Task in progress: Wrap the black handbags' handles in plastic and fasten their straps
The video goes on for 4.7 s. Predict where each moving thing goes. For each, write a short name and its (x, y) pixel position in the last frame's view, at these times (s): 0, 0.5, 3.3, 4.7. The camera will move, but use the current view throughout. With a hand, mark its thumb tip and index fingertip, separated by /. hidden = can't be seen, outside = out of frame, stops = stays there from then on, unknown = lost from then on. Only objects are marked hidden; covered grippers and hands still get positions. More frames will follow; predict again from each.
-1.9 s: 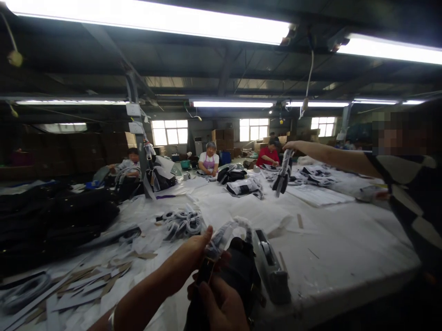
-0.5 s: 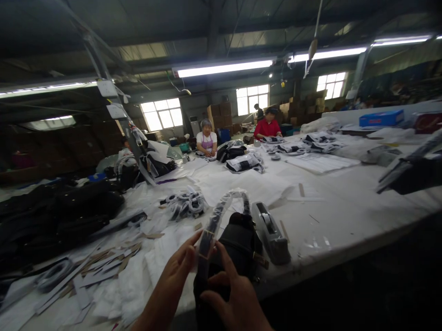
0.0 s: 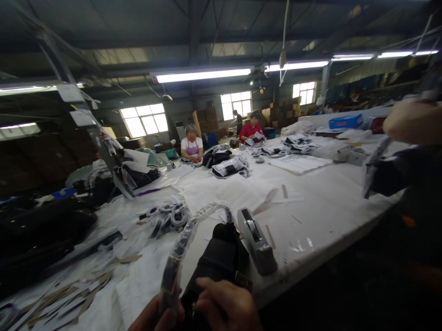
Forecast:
black handbag with plastic-wrapped handle: (215, 267) (208, 287) (181, 288) (178, 281)
coiled plastic-wrapped strap: hidden hidden (216, 292) (204, 280)
right hand: (203, 298)/(197, 277) (224, 218)/(222, 218) (231, 313)/(215, 288) (203, 302)/(198, 295)

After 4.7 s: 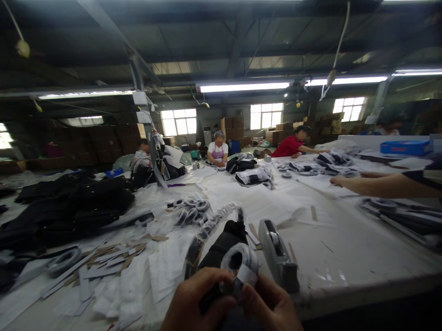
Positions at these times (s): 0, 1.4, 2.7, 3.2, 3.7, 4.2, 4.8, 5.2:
black handbag with plastic-wrapped handle: (218, 259) (217, 271) (223, 277) (214, 251) (214, 248) (218, 248) (230, 257) (226, 261)
coiled plastic-wrapped strap: (240, 265) (226, 224) (213, 240) (203, 207) (209, 213) (210, 212) (225, 217) (225, 219)
brown and white cardboard strip: hidden hidden hidden (247, 224) (244, 225) (242, 215) (230, 226) (221, 226)
left hand: (227, 293)/(230, 285) (213, 236)/(213, 230) (209, 233)/(209, 232) (203, 212)/(200, 208) (209, 212)/(207, 211) (211, 213)/(211, 214) (228, 225)/(224, 221) (225, 228)/(221, 223)
right hand: (242, 281)/(231, 278) (218, 233)/(212, 230) (247, 228)/(242, 231) (245, 232)/(247, 228) (242, 232)/(245, 230) (249, 224)/(247, 223) (228, 224)/(220, 230) (227, 229)/(219, 234)

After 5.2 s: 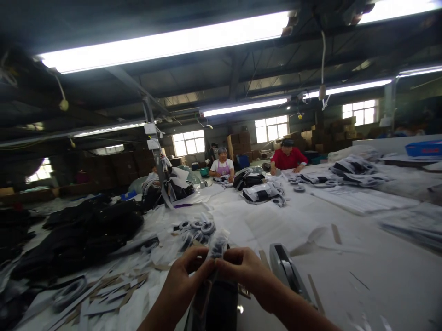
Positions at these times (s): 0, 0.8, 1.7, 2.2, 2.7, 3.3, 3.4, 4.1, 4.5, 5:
black handbag with plastic-wrapped handle: (218, 302) (208, 306) (206, 300) (207, 303) (209, 312) (208, 297) (208, 296) (214, 294) (209, 289) (207, 289)
coiled plastic-wrapped strap: (218, 248) (209, 253) (210, 255) (210, 260) (211, 258) (207, 260) (208, 259) (208, 262) (200, 258) (200, 255)
brown and white cardboard strip: (213, 257) (189, 257) (201, 275) (201, 276) (206, 273) (189, 271) (189, 271) (193, 272) (233, 269) (225, 265)
left hand: (217, 259)/(216, 253) (206, 267)/(207, 256) (204, 274)/(204, 270) (201, 276)/(204, 270) (202, 277)/(204, 272) (202, 276)/(201, 264) (201, 276)/(200, 261) (199, 274)/(183, 244) (192, 268)/(185, 245) (192, 268)/(188, 245)
right hand: (217, 261)/(211, 267) (207, 264)/(200, 268) (205, 274)/(202, 265) (204, 277)/(207, 275) (213, 277)/(205, 265) (200, 295)/(200, 265) (201, 293)/(200, 265) (222, 281)/(233, 289) (262, 250)/(267, 266) (240, 243)/(232, 246)

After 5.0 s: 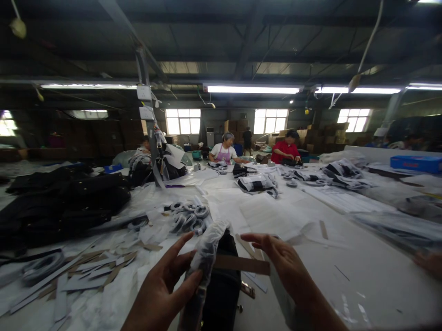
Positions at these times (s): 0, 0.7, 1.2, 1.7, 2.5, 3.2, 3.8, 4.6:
black handbag with plastic-wrapped handle: (218, 290) (216, 297) (223, 303) (222, 316) (211, 318) (215, 320) (219, 324) (231, 307)
coiled plastic-wrapped strap: (209, 250) (207, 253) (216, 252) (220, 260) (217, 266) (213, 264) (227, 263) (228, 261)
brown and white cardboard strip: (238, 264) (218, 275) (225, 279) (220, 289) (195, 273) (190, 275) (210, 289) (216, 288)
left hand: (203, 267)/(191, 235) (199, 268)/(180, 233) (206, 272)/(185, 234) (212, 278)/(188, 234) (192, 286)/(193, 267) (210, 283)/(207, 276) (217, 296)/(220, 279) (205, 305)/(211, 267)
right hand: (255, 240)/(241, 240) (224, 274)/(221, 278) (227, 282)/(224, 285) (225, 290)/(209, 281) (216, 286)/(205, 283) (222, 297)/(210, 273) (215, 290)/(216, 280) (219, 287)/(221, 285)

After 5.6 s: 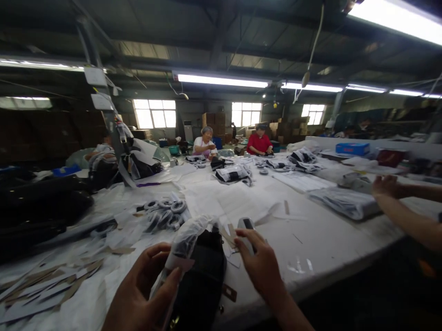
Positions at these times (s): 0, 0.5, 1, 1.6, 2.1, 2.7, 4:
black handbag with plastic-wrapped handle: (197, 280) (195, 281) (194, 283) (198, 293) (202, 287) (201, 285) (198, 299)
coiled plastic-wrapped strap: (186, 243) (185, 242) (186, 241) (200, 240) (201, 241) (198, 242) (204, 246)
brown and white cardboard strip: (179, 263) (180, 264) (181, 261) (189, 259) (190, 262) (187, 264) (197, 264)
left hand: (181, 260)/(169, 247) (178, 260)/(169, 247) (177, 260)/(168, 246) (184, 265)/(178, 251) (185, 272)/(181, 255) (185, 274)/(181, 256) (183, 287)/(181, 265)
right hand: (237, 239)/(235, 233) (265, 242)/(259, 249) (268, 278)/(269, 281) (184, 266)/(189, 280) (191, 270)/(187, 277) (190, 270)/(185, 270) (183, 268)/(181, 259)

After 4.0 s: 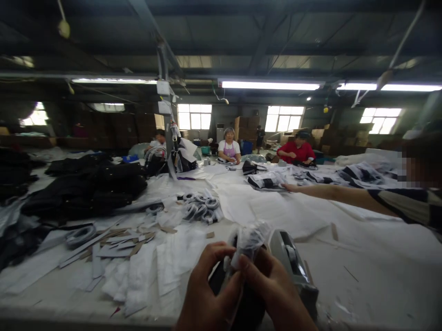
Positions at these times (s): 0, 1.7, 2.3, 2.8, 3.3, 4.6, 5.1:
black handbag with plastic-wrapped handle: (238, 292) (234, 262) stops
coiled plastic-wrapped strap: (249, 245) (241, 217) stops
brown and white cardboard strip: (240, 259) (240, 211) stops
hang tag with string loop: hidden hidden (178, 191) (212, 216) (273, 256) (248, 249) (253, 250)
left hand: (239, 273)/(234, 254) (183, 200)/(182, 198) (180, 169)/(180, 170) (214, 179)/(216, 180) (229, 235)/(231, 240) (223, 234)/(221, 241) (214, 239)/(219, 242)

